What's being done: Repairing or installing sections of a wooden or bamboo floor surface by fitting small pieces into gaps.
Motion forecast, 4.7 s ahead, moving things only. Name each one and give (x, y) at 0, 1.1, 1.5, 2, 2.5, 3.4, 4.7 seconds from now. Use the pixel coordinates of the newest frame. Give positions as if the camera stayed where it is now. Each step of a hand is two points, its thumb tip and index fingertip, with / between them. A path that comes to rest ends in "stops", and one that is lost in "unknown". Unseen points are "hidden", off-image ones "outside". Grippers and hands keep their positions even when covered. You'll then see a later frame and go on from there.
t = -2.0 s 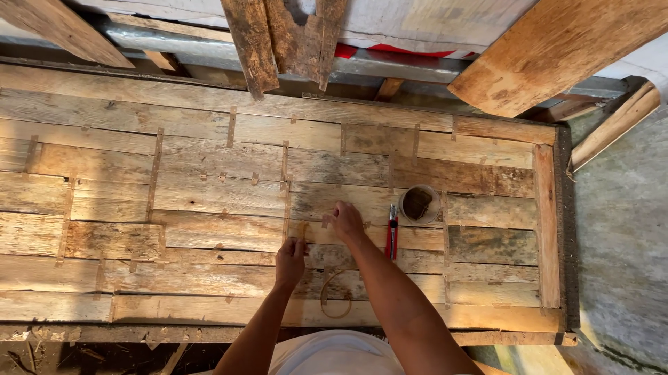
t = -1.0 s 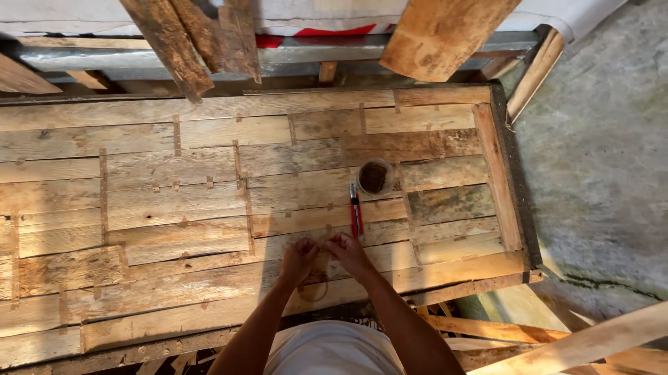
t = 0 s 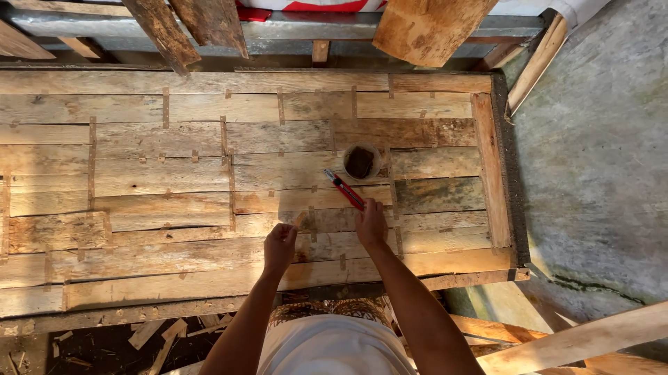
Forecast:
red utility knife: (347, 192) (367, 183) (367, 183) (367, 183) (367, 183) (367, 183) (341, 187)
long curled brown paper tape: (300, 248) (289, 241) (293, 235) (290, 233) (289, 234) (289, 234) (287, 259)
left hand: (296, 226)/(293, 231) (360, 196)/(357, 200) (361, 171)/(357, 172) (357, 171)/(349, 171) (355, 170)/(347, 170) (358, 175)/(350, 175) (275, 203)/(276, 207)
right hand: (355, 212)/(364, 200) (374, 191)/(372, 197) (375, 174)/(383, 161) (360, 165)/(377, 157) (358, 165)/(376, 163) (360, 164)/(375, 165) (349, 194)/(353, 185)

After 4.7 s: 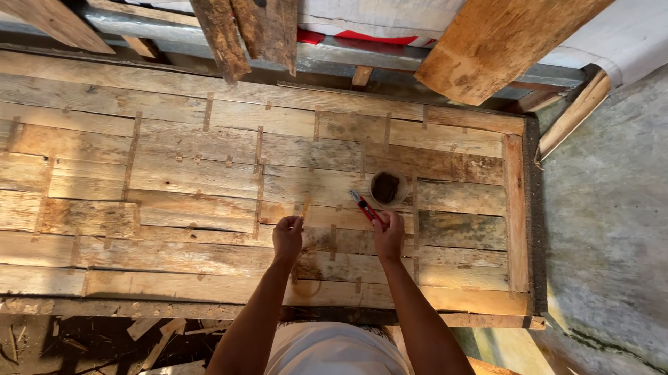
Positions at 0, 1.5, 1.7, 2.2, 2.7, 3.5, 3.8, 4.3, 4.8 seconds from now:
left hand: (301, 217)/(301, 221) (283, 241)/(287, 246) (285, 241)/(289, 244) (305, 221)/(306, 226) (306, 219)/(310, 222) stops
right hand: (375, 217)/(380, 209) (297, 223)/(307, 223) (299, 223)/(309, 223) (325, 198)/(329, 200) (320, 198)/(327, 201) (315, 200)/(327, 201) (316, 201)/(328, 201) (312, 207)/(327, 202) (329, 196)/(329, 198)

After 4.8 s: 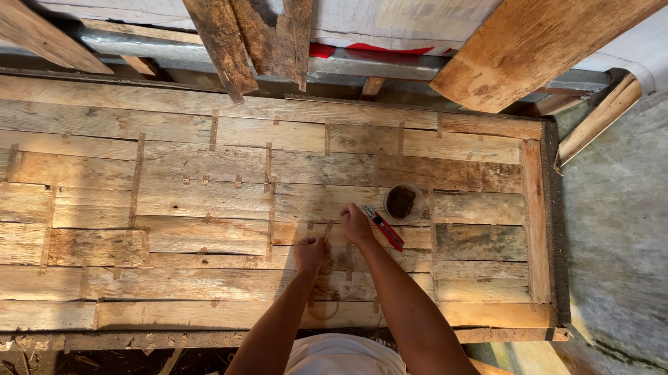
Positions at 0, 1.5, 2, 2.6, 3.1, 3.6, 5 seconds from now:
plastic cup with dark sponge: (402, 202) (402, 202) (402, 202) (402, 202) (402, 202) (402, 202) (333, 218)
long curled brown paper tape: (324, 291) (321, 293) (318, 297) (318, 296) (312, 299) (311, 311) (304, 334)
left hand: (324, 236)/(326, 244) (325, 239)/(320, 241) (325, 238)/(320, 242) (317, 234)/(316, 238) (319, 234)/(319, 239) (322, 243)/(321, 247) (303, 254)/(304, 256)
right hand: (344, 211)/(343, 214) (327, 224)/(344, 218) (331, 222)/(345, 218) (327, 228)/(345, 217) (329, 229)/(341, 220) (384, 221)/(385, 226) (347, 226)/(356, 211)

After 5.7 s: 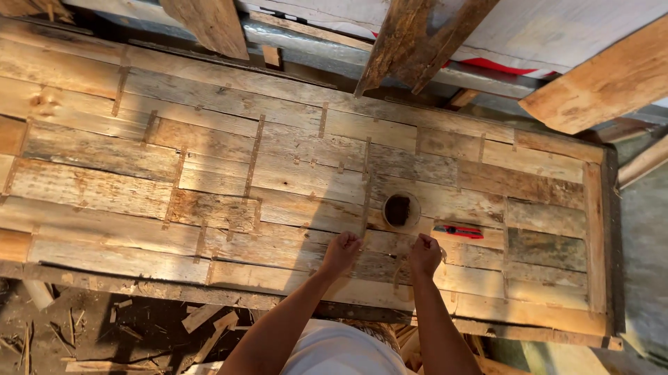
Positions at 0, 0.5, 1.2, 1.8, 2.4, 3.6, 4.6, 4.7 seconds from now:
short piece of brown tape: hidden hidden (377, 230) (402, 214) (390, 214) (392, 213) (382, 223) (376, 226)
left hand: (361, 240)/(358, 244) (348, 223)/(349, 226) (372, 230)/(370, 233) (381, 226)/(379, 213) (398, 226)/(395, 207) (397, 228)/(389, 212) (323, 232)/(321, 228) (318, 238)/(317, 233)
right hand: (421, 236)/(422, 232) (395, 237)/(393, 232) (386, 230)/(386, 234) (408, 211)/(406, 217) (393, 208)/(391, 215) (393, 209)/(399, 214) (388, 220)/(387, 223) (384, 227)/(384, 229)

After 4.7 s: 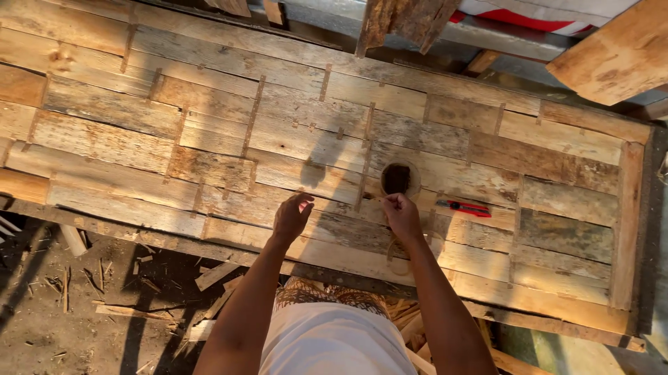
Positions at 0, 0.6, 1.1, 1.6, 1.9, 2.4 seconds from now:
short piece of brown tape: (375, 198) (291, 224) (265, 225) stops
left hand: (312, 204)/(311, 199) (258, 226)/(253, 222) stops
right hand: (383, 198)/(383, 201) (296, 221)/(299, 222) (269, 225)/(276, 224) stops

